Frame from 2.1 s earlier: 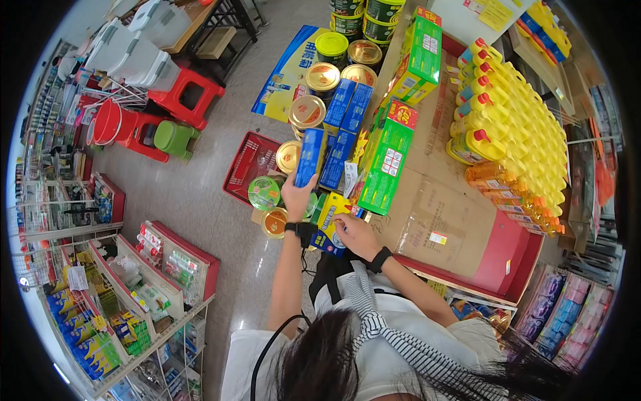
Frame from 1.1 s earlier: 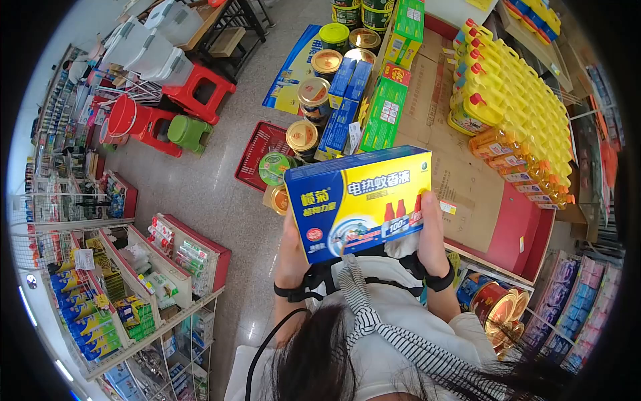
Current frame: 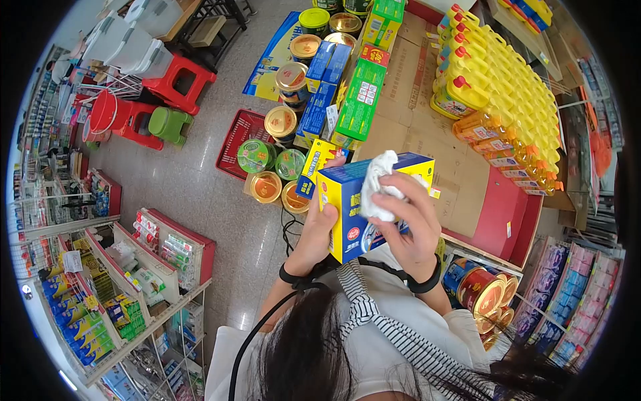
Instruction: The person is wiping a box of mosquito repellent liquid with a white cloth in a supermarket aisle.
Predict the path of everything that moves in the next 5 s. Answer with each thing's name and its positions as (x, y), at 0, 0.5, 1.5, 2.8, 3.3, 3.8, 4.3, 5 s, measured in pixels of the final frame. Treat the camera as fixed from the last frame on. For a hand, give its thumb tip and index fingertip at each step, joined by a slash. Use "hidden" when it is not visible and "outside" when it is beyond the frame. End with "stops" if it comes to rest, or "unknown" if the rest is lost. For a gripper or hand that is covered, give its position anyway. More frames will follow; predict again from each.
blue and yellow mosquito repellent box: (373, 204) (364, 194) (356, 198) (352, 197) (346, 199) (340, 202) (340, 204) (343, 192)
white cloth: (381, 186) (381, 172) (340, 210) (370, 166) (373, 161) (372, 168) (382, 159) (321, 207)
left hand: (326, 198)/(338, 157) (309, 183)/(330, 151) (291, 174)/(324, 150) (279, 177)/(313, 147) (278, 182)/(308, 152) (268, 185)/(301, 157) (267, 188)/(302, 157) (262, 180)/(301, 150)
right hand: (373, 215)/(376, 195) (374, 197)/(371, 192) (357, 228)/(349, 229) (373, 191)/(376, 188) (373, 190)/(372, 189) (374, 198)/(373, 196) (387, 183)/(389, 180) (339, 219)/(336, 217)

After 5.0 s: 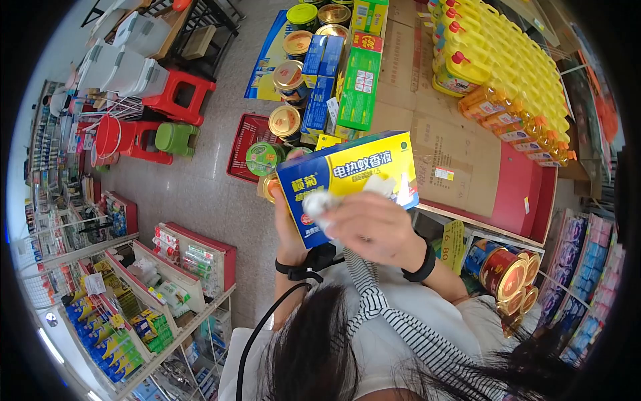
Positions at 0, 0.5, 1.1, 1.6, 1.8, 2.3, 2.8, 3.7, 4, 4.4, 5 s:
blue and yellow mosquito repellent box: (349, 187) (344, 184) (344, 185) (348, 185) (341, 180) (338, 181) (334, 179) (326, 187) (326, 185) stops
white cloth: (325, 206) (352, 164) (368, 150) (337, 168) (330, 216) (343, 212) (332, 218) (388, 144) (394, 189) (379, 193) (373, 198)
left hand: (264, 185)/(301, 149) (258, 183)/(296, 146) (271, 181)/(298, 146) (287, 182)/(311, 147) (266, 174)/(294, 142) (254, 179)/(289, 144) (252, 176)/(284, 146) (237, 181)/(275, 148) (235, 182)/(273, 149) (239, 180)/(275, 145) (238, 191)/(272, 149)
right hand: (346, 216)/(341, 215) (370, 180)/(369, 173) (386, 171)/(384, 164) (354, 190)/(351, 184) (347, 231)/(342, 228) (352, 243)/(348, 241) (351, 228)/(348, 230) (400, 167)/(397, 164) (406, 209)/(401, 211) (394, 209)/(391, 211) (379, 225)/(377, 226)

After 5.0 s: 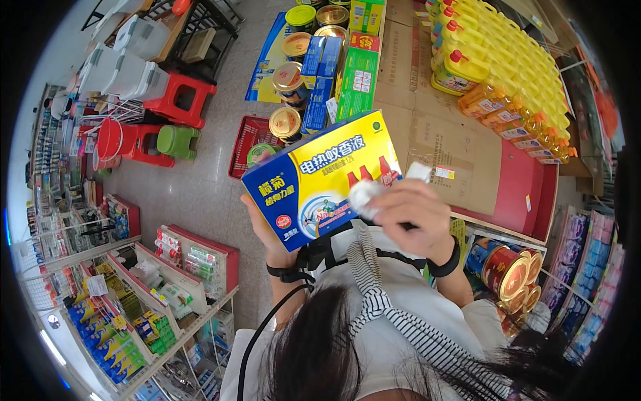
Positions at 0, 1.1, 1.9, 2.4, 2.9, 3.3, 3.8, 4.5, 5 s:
blue and yellow mosquito repellent box: (324, 179) (355, 181) (340, 172) (332, 170) (326, 169) (319, 168) (315, 170) (342, 171) (329, 182)
white cloth: (370, 195) (353, 162) (319, 217) (344, 176) (345, 189) (368, 170) (389, 163) (369, 172) (416, 149)
left hand: (236, 192)/(269, 150) (306, 192)/(312, 150) (257, 181)/(285, 150) (252, 177)/(280, 141) (244, 176)/(274, 141) (234, 179)/(268, 145) (231, 182)/(264, 145) (290, 174)/(298, 137) (274, 167)/(299, 145)
right hand: (377, 223)/(374, 223) (364, 194)/(360, 189) (342, 237)/(335, 234) (354, 210)/(350, 208) (356, 213)/(354, 209) (374, 192)/(373, 191) (396, 191)/(394, 188) (382, 189)/(387, 197) (424, 169)/(425, 179)

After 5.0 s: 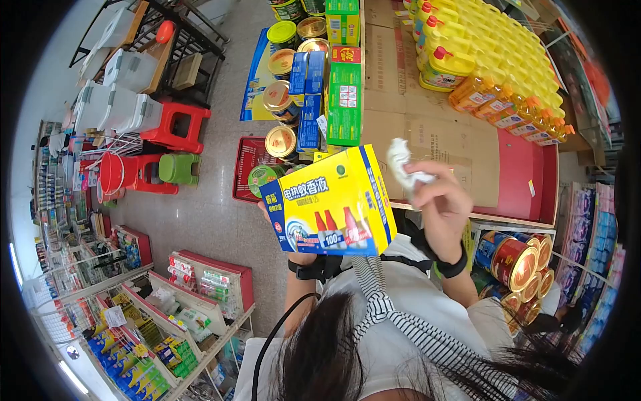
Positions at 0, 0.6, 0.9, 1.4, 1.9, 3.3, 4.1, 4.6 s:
blue and yellow mosquito repellent box: (325, 204) (335, 222) (339, 223) (330, 220) (330, 232) (319, 213) (325, 205) (336, 203)
white cloth: (404, 166) (380, 197) (351, 187) (339, 183) (334, 198) (342, 209) (347, 199) (326, 191)
left hand: (271, 196)/(293, 170) (292, 187)/(312, 168) (293, 190)/(320, 174) (279, 196)/(319, 180) (278, 197)/(311, 174) (315, 216)/(317, 195) (270, 207)/(305, 186) (282, 201)/(308, 171)
right hand: (414, 185)/(414, 196) (387, 205)/(391, 207) (376, 220)/(379, 228) (370, 228)/(375, 223) (369, 236)/(374, 229) (348, 236)/(352, 237) (351, 220)/(356, 221) (338, 218)/(340, 218)

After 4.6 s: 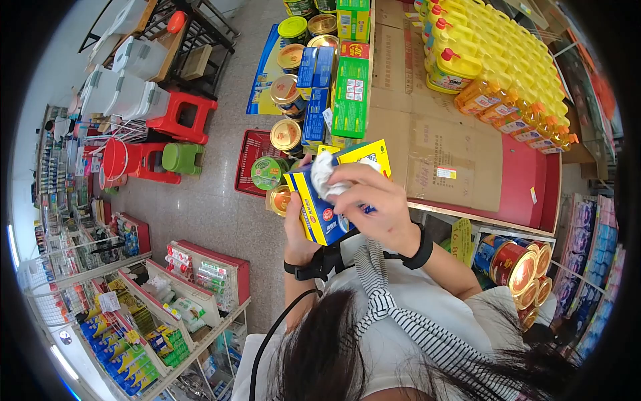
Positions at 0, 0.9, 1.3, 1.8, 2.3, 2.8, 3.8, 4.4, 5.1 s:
blue and yellow mosquito repellent box: (338, 190) (324, 182) (316, 185) (315, 178) (320, 189) (315, 175) (309, 174) (305, 183) (304, 179)
white cloth: (329, 175) (313, 189) (336, 150) (313, 183) (362, 133) (312, 208) (314, 216) (376, 132) (364, 152)
left hand: (284, 185)/(312, 158) (273, 189)/(291, 152) (255, 199)/(273, 159) (254, 197)/(267, 155) (252, 197)/(268, 161) (247, 189)/(264, 154) (244, 188)/(258, 154) (244, 196)/(252, 161) (270, 190)/(255, 157)
right hand: (339, 203)/(341, 202) (332, 217)/(333, 218) (349, 181)/(345, 182) (332, 212)/(328, 211) (378, 161)/(377, 161) (331, 231)/(332, 230) (336, 237)/(336, 232) (379, 160)/(382, 164) (367, 189)/(370, 190)

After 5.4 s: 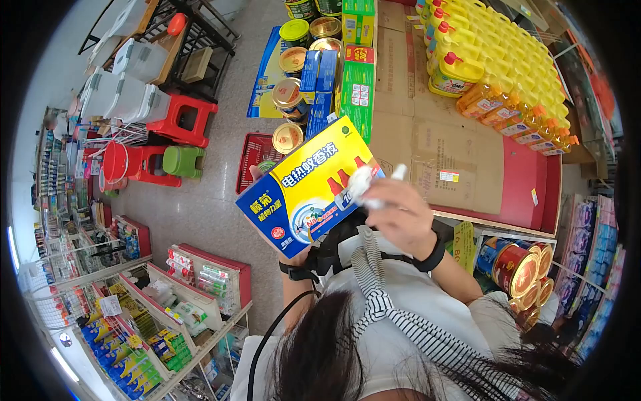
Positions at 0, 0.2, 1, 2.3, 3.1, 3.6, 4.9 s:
blue and yellow mosquito repellent box: (311, 186) (308, 187) (326, 182) (325, 205) (362, 176) (357, 182) (364, 179)
white cloth: (364, 186) (388, 168) (396, 173) (386, 212) (327, 203) (365, 160) (346, 192)
left hand: (282, 194)/(258, 165) (259, 192)/(257, 163) (258, 196)/(274, 175) (274, 194)/(280, 173) (360, 219)/(311, 210) (356, 214)/(297, 201) (365, 211)/(316, 189)
right hand: (371, 211)/(373, 215) (386, 187)/(390, 197) (395, 190)/(404, 206) (388, 231)/(400, 242) (356, 220)/(357, 217) (387, 179)/(390, 180) (365, 211)/(368, 215)

